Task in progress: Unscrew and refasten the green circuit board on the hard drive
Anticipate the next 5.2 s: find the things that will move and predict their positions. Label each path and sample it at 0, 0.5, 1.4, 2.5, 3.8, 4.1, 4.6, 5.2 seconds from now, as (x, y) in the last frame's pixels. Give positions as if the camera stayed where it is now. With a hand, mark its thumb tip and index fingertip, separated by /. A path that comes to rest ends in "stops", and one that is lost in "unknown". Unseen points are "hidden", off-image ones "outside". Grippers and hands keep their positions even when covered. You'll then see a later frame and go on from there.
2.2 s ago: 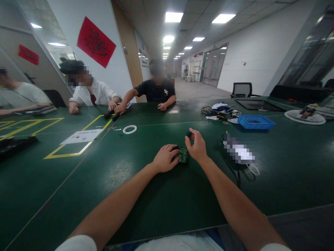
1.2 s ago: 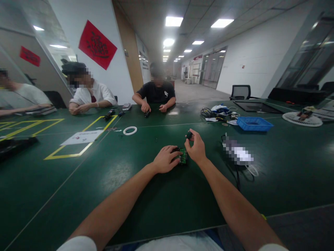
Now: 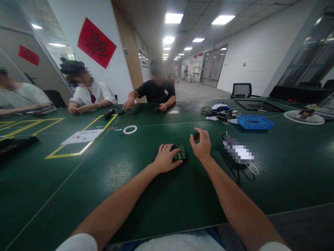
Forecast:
screwdriver with dark green handle: (195, 137) (194, 138) (194, 138) (187, 143) (187, 145) (191, 146) (190, 147) (186, 147)
left hand: (181, 162)/(180, 150) (172, 147)/(169, 143) (157, 138)/(157, 139) (180, 137)/(176, 144) (185, 141)/(184, 144) (175, 150)/(174, 144) (176, 159)/(173, 148) (173, 163)/(175, 153)
right hand: (193, 135)/(195, 128) (191, 138)/(192, 131) (191, 138)/(193, 131) (180, 142)/(180, 141) (182, 142)/(182, 143) (186, 147)/(186, 147) (187, 148)/(187, 149) (183, 148)/(183, 148)

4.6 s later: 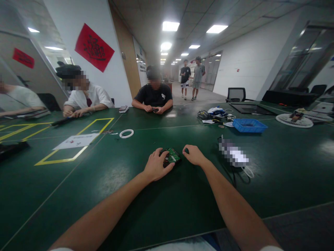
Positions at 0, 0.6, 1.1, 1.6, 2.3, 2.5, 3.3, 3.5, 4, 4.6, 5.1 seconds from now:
screwdriver with dark green handle: (187, 151) (182, 151) (180, 154) (179, 155) (190, 145) (188, 147) (185, 146) (186, 147) (185, 146) stops
right hand: (184, 152)/(184, 152) (180, 152)/(179, 152) (176, 154)/(177, 155) (177, 155)/(177, 156) (191, 137)/(186, 142) (188, 138)/(184, 143) (184, 139)/(182, 142) (187, 138)/(184, 140) (186, 138)/(182, 141) (191, 135)/(184, 139) (188, 137)/(181, 140)

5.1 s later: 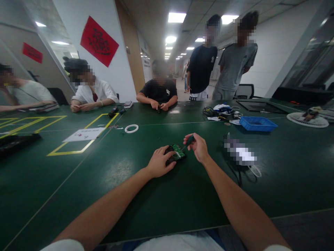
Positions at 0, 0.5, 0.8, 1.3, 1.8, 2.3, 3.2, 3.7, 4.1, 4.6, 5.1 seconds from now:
right hand: (194, 133)/(187, 137) (194, 133)/(187, 137) (194, 133)/(187, 137) (187, 135)/(182, 133) (191, 133)/(186, 133) (190, 134)/(185, 134) (191, 134)/(188, 135) (190, 134)/(187, 134) (192, 133)/(187, 133) (192, 134)/(187, 135) (189, 135)/(186, 136)

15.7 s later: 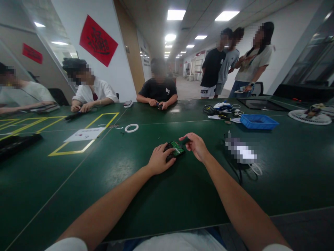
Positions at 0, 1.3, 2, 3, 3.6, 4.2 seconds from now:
screwdriver with dark green handle: (184, 142) (188, 137) (194, 137) (185, 148) (183, 144) (188, 147)
left hand: (174, 159)/(174, 149) (174, 160)/(174, 149) (174, 158)/(172, 148) (159, 137)/(158, 138) (156, 141)/(156, 141) (169, 141)/(168, 141)
right hand: (188, 135)/(186, 137) (184, 136)/(185, 134) (187, 135)/(191, 136) (182, 151)/(183, 155) (179, 147)/(180, 148) (179, 141)/(180, 140)

